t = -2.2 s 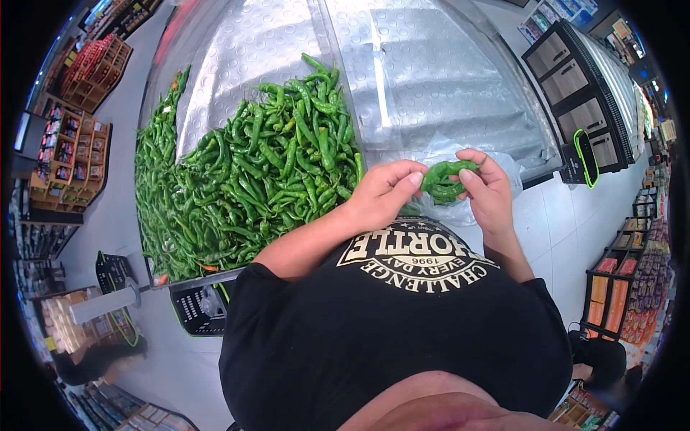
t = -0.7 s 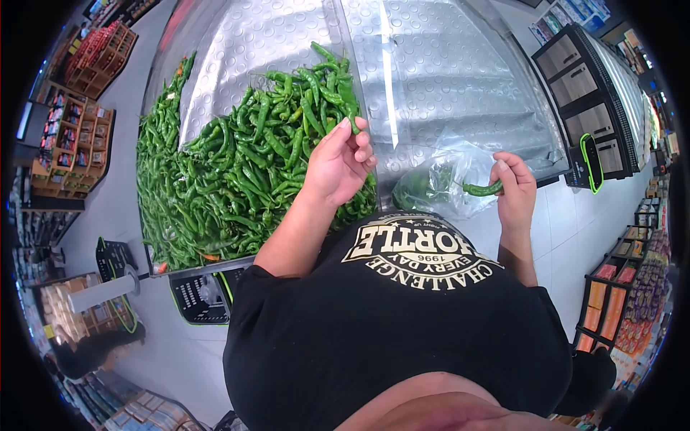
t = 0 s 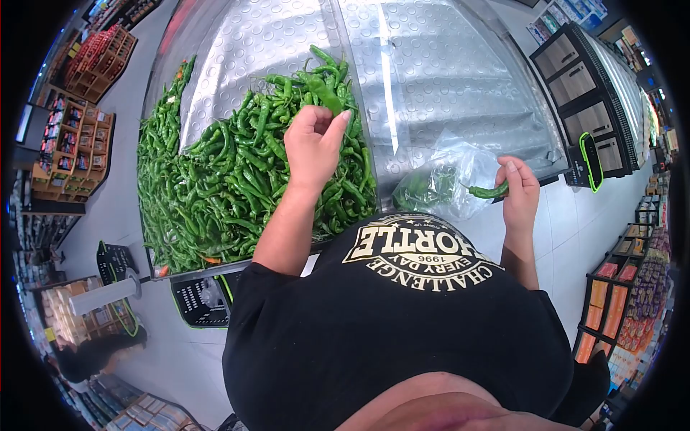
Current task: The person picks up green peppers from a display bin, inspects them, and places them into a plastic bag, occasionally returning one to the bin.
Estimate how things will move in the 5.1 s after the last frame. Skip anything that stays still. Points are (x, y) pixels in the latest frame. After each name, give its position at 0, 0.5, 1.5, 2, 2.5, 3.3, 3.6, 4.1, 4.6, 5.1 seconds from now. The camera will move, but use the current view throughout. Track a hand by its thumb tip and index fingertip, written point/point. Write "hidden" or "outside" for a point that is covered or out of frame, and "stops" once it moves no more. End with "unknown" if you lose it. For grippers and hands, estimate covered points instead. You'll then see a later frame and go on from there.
wrinkled green pepper: (325, 94) (318, 78) hidden hidden hidden hidden hidden hidden hidden hidden
curved green pepper: (489, 193) (494, 193) (491, 192) (489, 196) (458, 194) (436, 173) (434, 171) (434, 148) (428, 152) hidden
left hand: (344, 114)/(331, 122) (332, 95)/(317, 102) (421, 177)/(418, 163) (436, 196)/(441, 170) (438, 204)/(443, 192) (415, 161)/(418, 160) (416, 157)/(421, 156) (416, 165)/(420, 143) (418, 164)/(416, 141) (317, 91)/(306, 84)
right hand: (508, 164)/(498, 160) (519, 162)/(504, 161) (507, 167)/(500, 154) (511, 173)/(503, 154) (482, 173)/(477, 152) (471, 169)/(457, 160) (469, 173)/(457, 164) (458, 177)/(454, 153) (453, 185)/(447, 161) (479, 179)/(478, 177)

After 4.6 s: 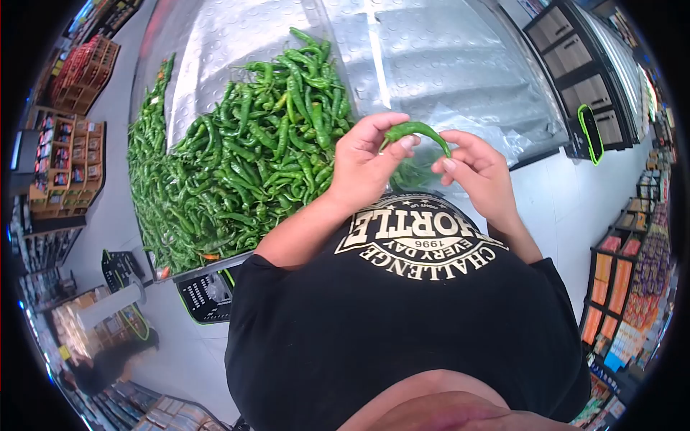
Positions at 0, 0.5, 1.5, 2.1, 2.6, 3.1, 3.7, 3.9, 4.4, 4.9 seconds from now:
clear plastic bag: (431, 162) (431, 162) (460, 153) (487, 159) (487, 170) (460, 171) (415, 179) (435, 177) (469, 138) (464, 122)
left hand: (408, 142)/(405, 118) (296, 74)/(285, 68) (422, 175)/(424, 155) (447, 196)/(470, 162) (452, 188)/(439, 184) (415, 176)/(408, 168) (376, 181)/(365, 167) (398, 189)/(382, 168) (434, 182)/(415, 153) (428, 171)/(417, 156)
right hand: (448, 162)/(440, 136) (477, 154)/(476, 152) (417, 188)/(412, 166) (415, 185)/(410, 178) (416, 185)/(412, 180) (422, 171)/(413, 163) (409, 171)/(399, 172) (418, 172)/(409, 173) (445, 170)/(437, 168) (444, 157)/(436, 152)

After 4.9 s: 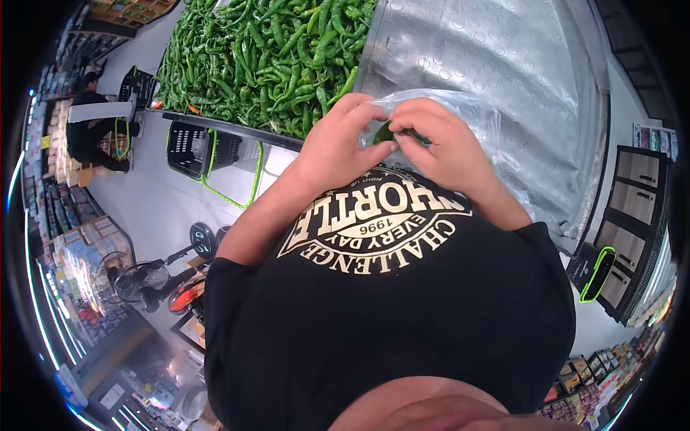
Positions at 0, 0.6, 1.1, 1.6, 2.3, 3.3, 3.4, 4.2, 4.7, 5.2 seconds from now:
clear plastic bag: (442, 113) (424, 136) stops
straight green pepper: (383, 133) (391, 113) (330, 72) (351, 100) (398, 107) (402, 108) (402, 108) (343, 35) (363, 4) hidden
long bent green pepper: (418, 137) (447, 121) (441, 132) (445, 140) (450, 151) (451, 148) (451, 148) (446, 154) (446, 157) (457, 135)
left hand: (386, 143)/(383, 121) (379, 135)/(375, 130) (345, 103)/(355, 93) (373, 111)/(383, 99) (352, 111)/(355, 97) (367, 122)/(372, 107) (368, 123)/(372, 110) (334, 56)/(330, 55) (360, 23)/(356, 22) (418, 90)/(413, 81)
right hand: (406, 139)/(399, 127) (438, 114)/(437, 100) (424, 120)/(422, 100) (400, 133)/(397, 127) (440, 105)/(427, 107) (444, 96)/(429, 99) (443, 98)/(429, 99) (435, 110)/(422, 109) (434, 113)/(423, 112) (463, 86)/(444, 84)

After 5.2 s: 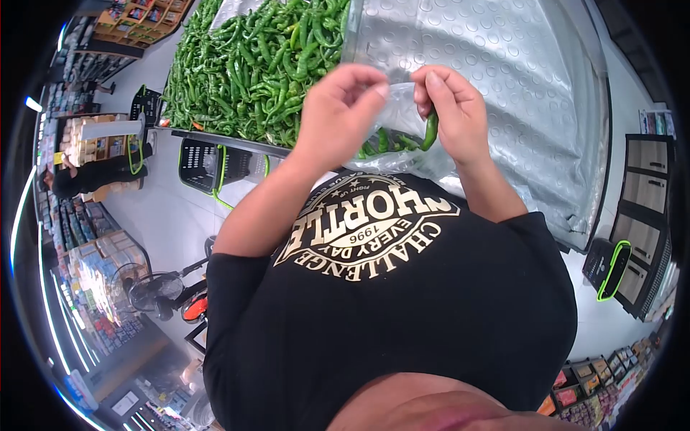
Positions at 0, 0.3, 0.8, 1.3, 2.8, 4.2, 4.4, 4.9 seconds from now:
long bent green pepper: (430, 129) (422, 120) (357, 72) (331, 62) (382, 90) (366, 104) (353, 100) hidden
left hand: (385, 89)/(381, 81) (420, 150)/(413, 141) (359, 98)/(371, 93) (339, 91)/(349, 85) (339, 105)/(354, 99) (356, 104)/(371, 100) (366, 112)/(375, 112) (291, 76)/(287, 74)
right hand: (430, 79)/(411, 80) (432, 70)/(408, 63) (393, 133)/(384, 95) (399, 131)/(393, 130) (431, 96)/(419, 103) (388, 137)/(392, 138) (384, 144)/(390, 140) (390, 135)/(390, 133)

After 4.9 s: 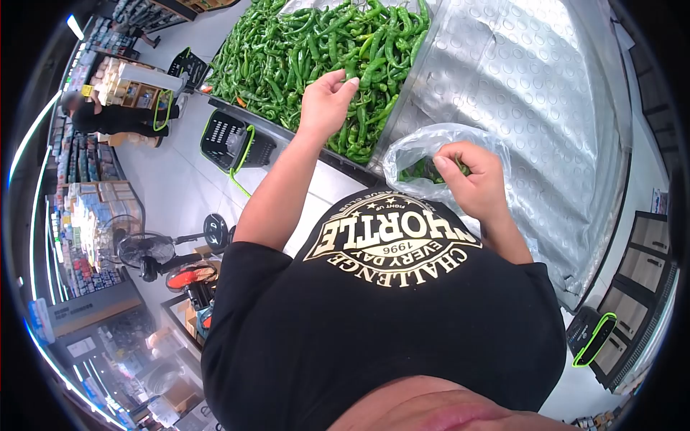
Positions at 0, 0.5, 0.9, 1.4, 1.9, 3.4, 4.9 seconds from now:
smooth tapered green pepper: (460, 163) (470, 158) (477, 154) (463, 134) (460, 132) (444, 135) (420, 129)
left hand: (356, 82)/(350, 79) (385, 83)/(380, 74) (446, 165)/(449, 169) (430, 146)/(431, 143) (425, 142)/(431, 138) (419, 147)/(416, 130) (416, 155)/(416, 142)
right hand: (439, 163)/(439, 161) (472, 140)/(455, 148) (514, 124)/(484, 115) (505, 133)/(487, 125) (505, 132)/(483, 120) (494, 135)/(485, 130) (493, 139)/(480, 144)

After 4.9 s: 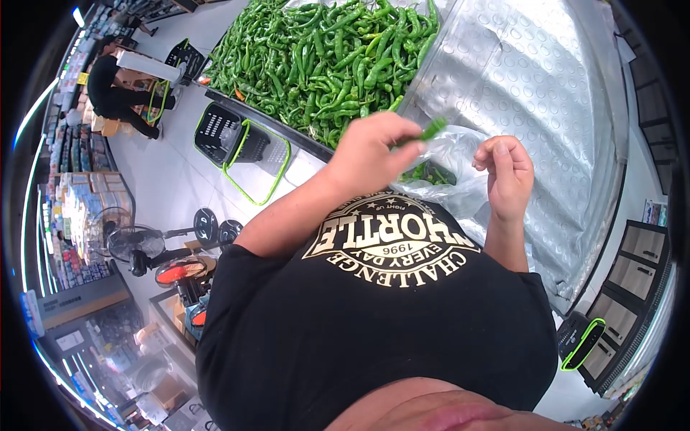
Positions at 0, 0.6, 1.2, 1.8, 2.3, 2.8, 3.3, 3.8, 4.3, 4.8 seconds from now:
clear plastic bag: (444, 167) (444, 167) (444, 167) (449, 156) (441, 154) (445, 155) (443, 153) (441, 156) (444, 160) (445, 151)
green pepper: hidden hidden hidden hidden hidden hidden hidden (420, 167) (426, 168) (434, 159)
left hand: (422, 157)/(422, 144) (383, 38)/(370, 35) (453, 141)/(453, 118) (407, 133)/(409, 115) (410, 151)/(399, 115) (413, 163)/(412, 131) (409, 162)/(410, 131) (403, 157)/(403, 122) (408, 186)/(410, 142) (392, 162)/(396, 139)
right hand: (498, 145)/(485, 150) (428, 176)/(426, 167) (423, 178)/(421, 171) (420, 177)/(417, 143) (416, 183)/(418, 160) (409, 183)/(405, 167) (405, 180)/(398, 170) (411, 176)/(414, 159) (405, 175)/(405, 151) (427, 171)/(427, 147)

